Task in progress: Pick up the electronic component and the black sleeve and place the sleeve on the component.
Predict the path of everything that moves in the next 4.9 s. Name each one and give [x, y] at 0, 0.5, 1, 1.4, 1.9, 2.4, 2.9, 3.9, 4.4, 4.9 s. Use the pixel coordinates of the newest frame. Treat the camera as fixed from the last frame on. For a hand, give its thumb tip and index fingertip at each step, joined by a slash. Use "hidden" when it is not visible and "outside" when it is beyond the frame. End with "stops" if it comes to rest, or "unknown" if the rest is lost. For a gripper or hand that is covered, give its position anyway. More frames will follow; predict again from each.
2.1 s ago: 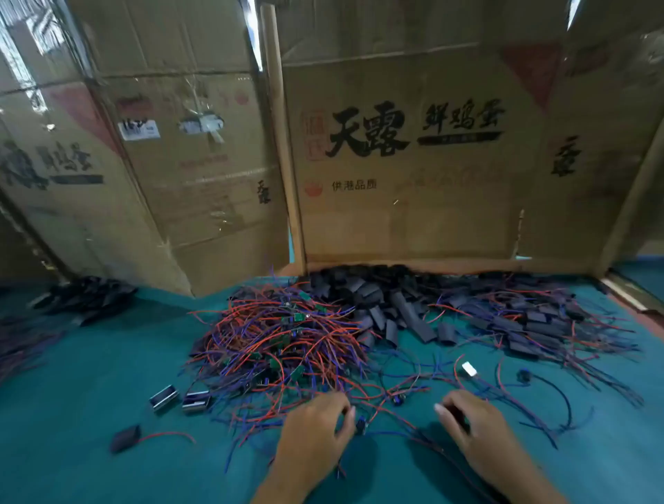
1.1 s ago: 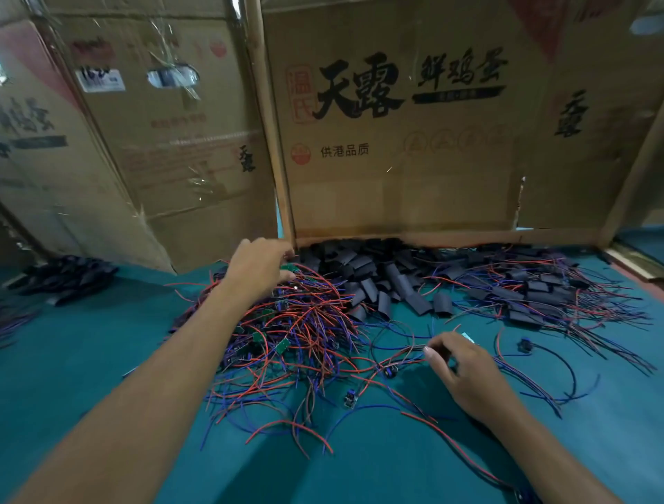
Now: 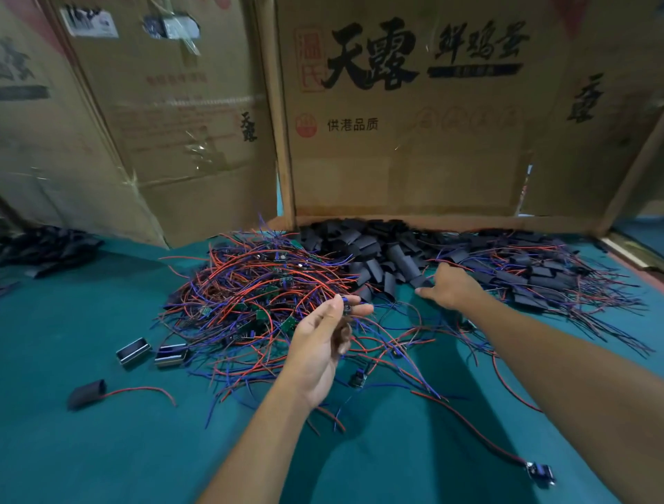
small circuit board with wires: [343, 302] [328, 293] [295, 284] [296, 280] [298, 284] [297, 284] [331, 290] [404, 328] [403, 337] [405, 340]
black sleeve: [421, 283] [445, 276] [429, 346] [386, 387] [396, 373] [396, 374] [399, 373] [422, 336] [419, 339] [415, 341]
left hand: [340, 298]/[358, 301] [324, 291]/[343, 278] [290, 282]/[308, 264] [290, 277]/[308, 259] [293, 280]/[310, 262] [292, 281]/[310, 265] [322, 287]/[345, 278] [401, 335]/[401, 322] [398, 342]/[401, 338] [397, 339]/[405, 341]
right hand: [415, 288]/[439, 286] [439, 280]/[446, 280] [434, 335]/[405, 346] [389, 375]/[356, 375] [405, 360]/[365, 357] [403, 360]/[365, 358] [406, 356]/[371, 358] [415, 347]/[408, 319] [412, 348]/[404, 322] [414, 346]/[400, 324]

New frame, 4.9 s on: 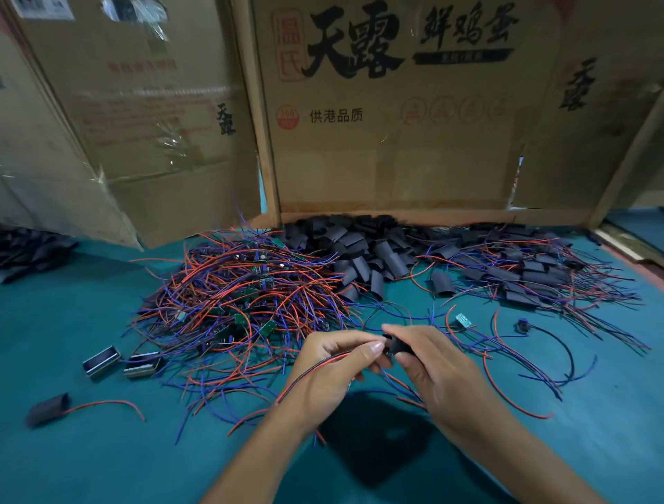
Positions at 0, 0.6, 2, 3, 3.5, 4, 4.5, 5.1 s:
small circuit board with wires: [388, 345] [439, 288] hidden hidden hidden hidden hidden hidden
black sleeve: [399, 346] [442, 288] hidden hidden hidden hidden hidden hidden
small circuit board with wires: hidden hidden hidden [285, 282] [264, 277] [275, 286] [265, 290] [286, 294]
black sleeve: [442, 284] hidden [412, 336] [407, 320] [400, 323] [398, 319] [387, 343] [381, 338]
left hand: [379, 344]/[389, 346] [338, 325]/[349, 326] [293, 317]/[291, 309] [296, 278]/[305, 275] [271, 281]/[284, 270] [278, 284]/[281, 292] [261, 274]/[273, 292] [285, 281]/[295, 300]
right hand: [398, 352]/[384, 327] [439, 292]/[437, 284] [411, 310]/[381, 318] [389, 326]/[390, 292] [379, 327]/[379, 307] [374, 322]/[378, 300] [371, 355]/[360, 321] [382, 347]/[365, 321]

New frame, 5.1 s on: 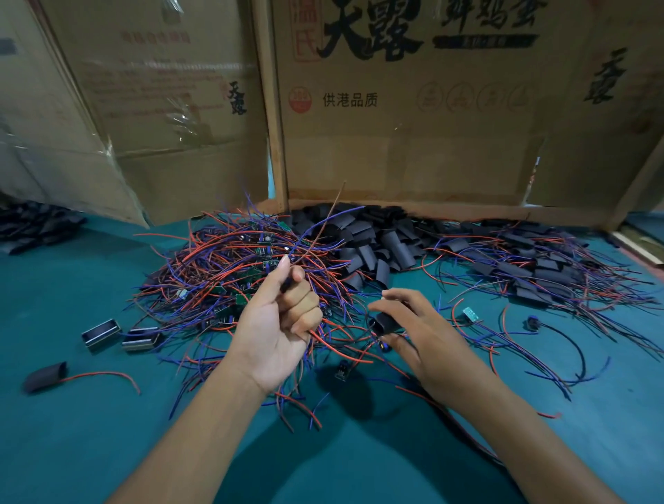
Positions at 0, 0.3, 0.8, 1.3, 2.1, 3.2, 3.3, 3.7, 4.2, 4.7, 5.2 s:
small circuit board with wires: [288, 272] [291, 276] [281, 280] [268, 283] [299, 297] [363, 310] [366, 313] [372, 316] [374, 315] [382, 321] [480, 232]
black sleeve: [385, 323] [381, 328] [367, 353] [359, 350] [348, 349] [389, 326] [391, 325] [394, 322] [393, 321] [395, 325] [483, 232]
left hand: [288, 259]/[298, 279] [291, 261]/[301, 282] [284, 262]/[291, 280] [265, 258]/[286, 277] [280, 277]/[328, 292] [360, 314]/[355, 305] [364, 319]/[355, 308] [361, 314]/[366, 317] [373, 316]/[365, 318] [372, 316]/[379, 326] [375, 331]/[370, 339]
right hand: [385, 334]/[369, 306] [382, 338]/[360, 305] [371, 366]/[345, 329] [345, 367]/[347, 336] [332, 361]/[348, 353] [375, 340]/[373, 304] [377, 339]/[374, 300] [377, 335]/[380, 295] [381, 331]/[377, 313] [377, 331]/[384, 325] [476, 240]/[487, 235]

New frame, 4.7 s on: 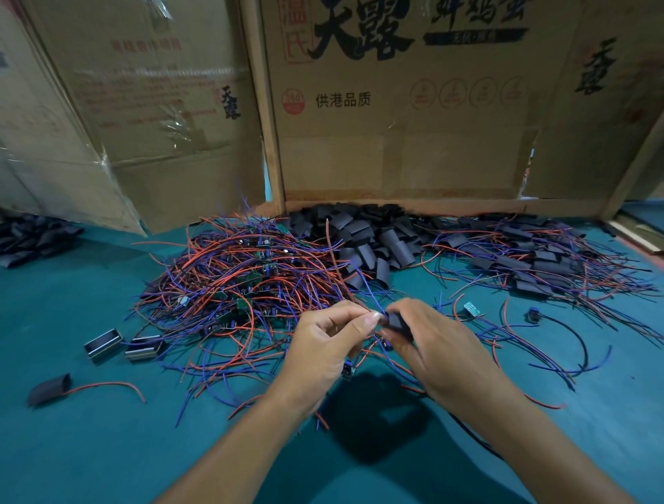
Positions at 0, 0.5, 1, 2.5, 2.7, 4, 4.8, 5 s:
small circuit board with wires: [384, 320] [478, 226] hidden hidden hidden hidden hidden hidden
black sleeve: [397, 323] [481, 226] hidden hidden hidden hidden hidden hidden
small circuit board with wires: hidden hidden hidden hidden hidden [287, 210] [291, 229] [302, 254]
black sleeve: [383, 272] [383, 272] hidden [365, 320] [375, 329] [401, 320] [416, 312] [418, 311]
left hand: [374, 315]/[381, 325] [378, 330]/[373, 338] [364, 322]/[358, 332] [379, 335]/[378, 307] [377, 347]/[377, 320] [289, 215]/[289, 203] [292, 233]/[299, 239] [303, 256]/[312, 259]
right hand: [379, 330]/[386, 323] [474, 235]/[485, 229] [361, 264]/[392, 275] [361, 317]/[374, 344] [364, 351]/[364, 308] [378, 334]/[382, 311] [390, 325]/[398, 308] [393, 323]/[402, 311]

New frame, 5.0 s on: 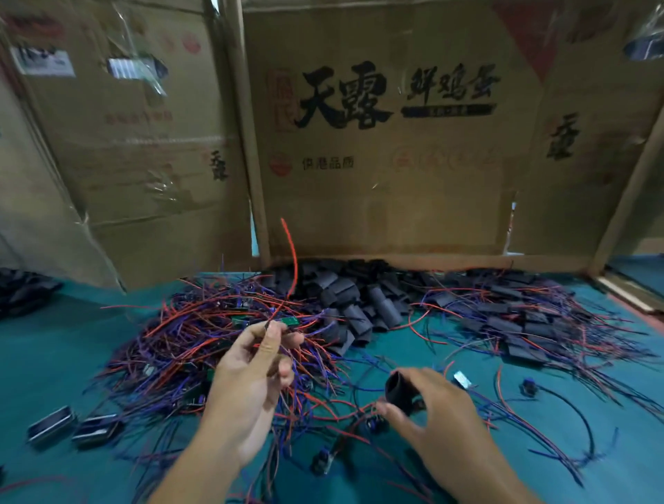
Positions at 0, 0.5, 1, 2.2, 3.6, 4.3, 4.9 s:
small circuit board with wires: [274, 326] [274, 330] [270, 331] [269, 338] [245, 335] [264, 339] [345, 375]
black sleeve: [400, 391] [394, 392] [385, 397] [360, 426] [345, 427] [376, 394] [377, 393]
left hand: [274, 330]/[286, 330] [277, 329]/[288, 335] [271, 328]/[278, 338] [264, 327]/[281, 338] [235, 321]/[255, 340] [255, 325]/[270, 345] [352, 376]/[362, 357]
right hand: [374, 402]/[384, 387] [383, 413]/[380, 375] [379, 426]/[375, 388] [349, 447]/[336, 401] [319, 446]/[341, 441] [351, 404]/[364, 386] [355, 405]/[361, 373]

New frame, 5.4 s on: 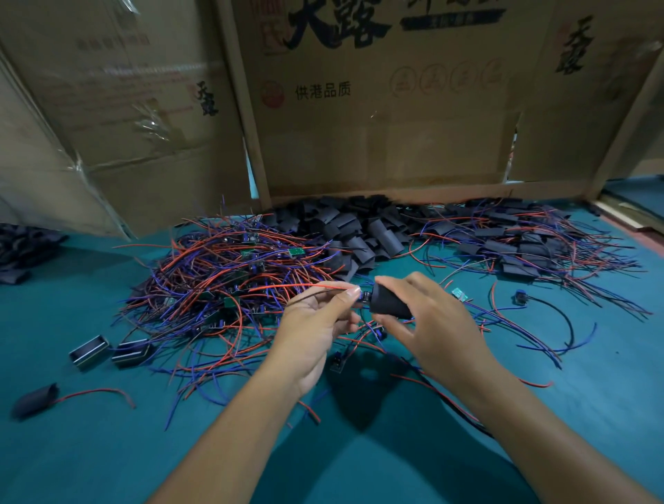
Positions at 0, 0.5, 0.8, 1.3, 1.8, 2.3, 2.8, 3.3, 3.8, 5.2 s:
small circuit board with wires: [296, 251] [296, 251] [296, 251] [296, 251] [296, 251] [296, 251] [296, 251] [297, 249] [289, 171] [387, 302]
black sleeve: [386, 237] [386, 237] [386, 237] [386, 237] [386, 237] [386, 237] [379, 231] [416, 304] [432, 296] [430, 270]
left hand: [357, 294]/[357, 289] [364, 297]/[359, 295] [359, 288]/[364, 299] [367, 295]/[364, 294] [373, 289]/[376, 299] [285, 261]/[289, 259] [272, 280]/[277, 278] [299, 258]/[288, 248] [297, 177]/[293, 183] [379, 297]/[396, 317]
right hand: [377, 314]/[377, 280] [372, 319]/[373, 282] [373, 312]/[379, 275] [376, 314]/[379, 279] [384, 311]/[384, 291] [462, 195]/[482, 187] [392, 233]/[403, 230] [412, 273]/[392, 307] [422, 274]/[409, 292] [428, 259]/[400, 262]

